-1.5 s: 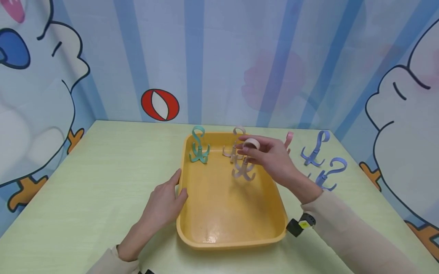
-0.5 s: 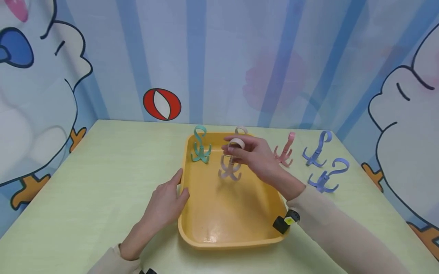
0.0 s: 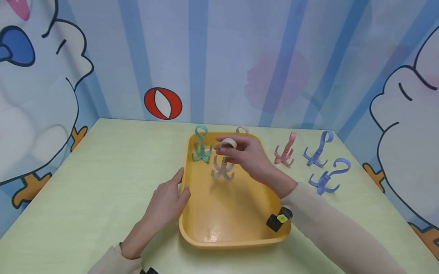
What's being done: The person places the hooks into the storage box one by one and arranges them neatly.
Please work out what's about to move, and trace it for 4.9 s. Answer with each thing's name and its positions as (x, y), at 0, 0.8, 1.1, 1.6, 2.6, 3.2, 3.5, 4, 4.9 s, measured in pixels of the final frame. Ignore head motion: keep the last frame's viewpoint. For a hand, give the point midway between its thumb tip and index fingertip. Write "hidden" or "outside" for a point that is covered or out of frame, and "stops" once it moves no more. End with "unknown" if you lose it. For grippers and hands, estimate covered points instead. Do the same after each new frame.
beige plastic hook: (224, 164) (213, 166) (210, 166) (204, 168) (200, 168) stops
right hand: (218, 145) (208, 148) (204, 149) (199, 150) (194, 151) (194, 151) (197, 148) (211, 144) (244, 142)

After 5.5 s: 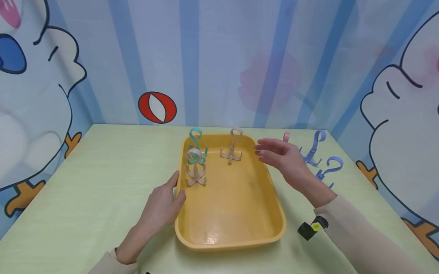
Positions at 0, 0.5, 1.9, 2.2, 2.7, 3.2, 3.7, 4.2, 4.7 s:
right hand: (256, 146) (268, 151) (310, 163) (321, 166) (335, 167) (332, 162) (321, 160) (315, 158) (316, 155)

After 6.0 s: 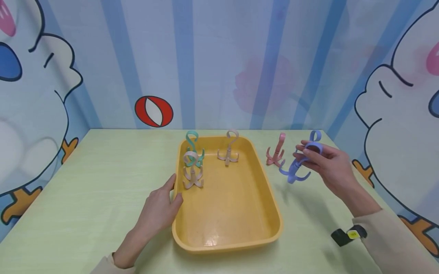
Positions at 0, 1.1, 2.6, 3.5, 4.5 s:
blue plastic hook: (298, 164) (278, 162) (252, 161) (242, 163) (231, 164)
right hand: (293, 147) (275, 144) (248, 144) (237, 146) (226, 148)

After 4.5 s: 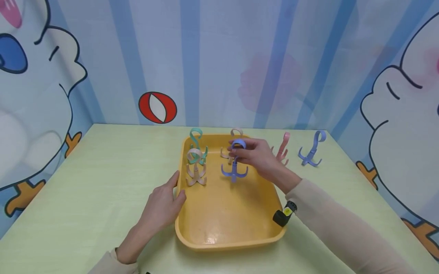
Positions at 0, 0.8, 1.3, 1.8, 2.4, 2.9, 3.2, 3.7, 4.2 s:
right hand: (229, 146) (228, 146) (228, 147) (228, 149) (229, 144) (231, 139) (235, 136) (243, 136) (253, 137)

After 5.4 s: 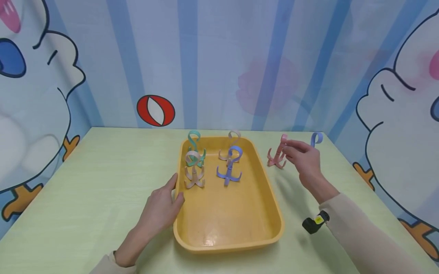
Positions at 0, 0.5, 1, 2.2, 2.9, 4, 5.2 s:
right hand: (278, 143) (283, 143) (276, 140) (273, 139) (275, 137) (274, 136) (266, 139)

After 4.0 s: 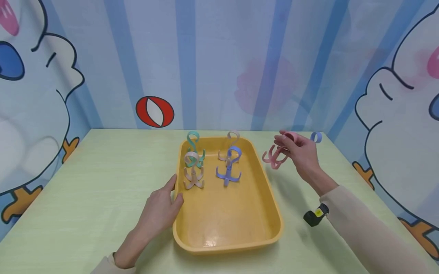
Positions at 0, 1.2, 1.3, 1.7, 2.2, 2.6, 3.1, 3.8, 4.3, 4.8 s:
pink plastic hook: (279, 152) (268, 157) (266, 159) (261, 161) (253, 164) (246, 167) (239, 169) (226, 173) (215, 179) (208, 183)
right hand: (273, 136) (264, 139) (263, 140) (257, 142) (249, 144) (242, 146) (234, 149) (219, 154) (208, 161) (201, 166)

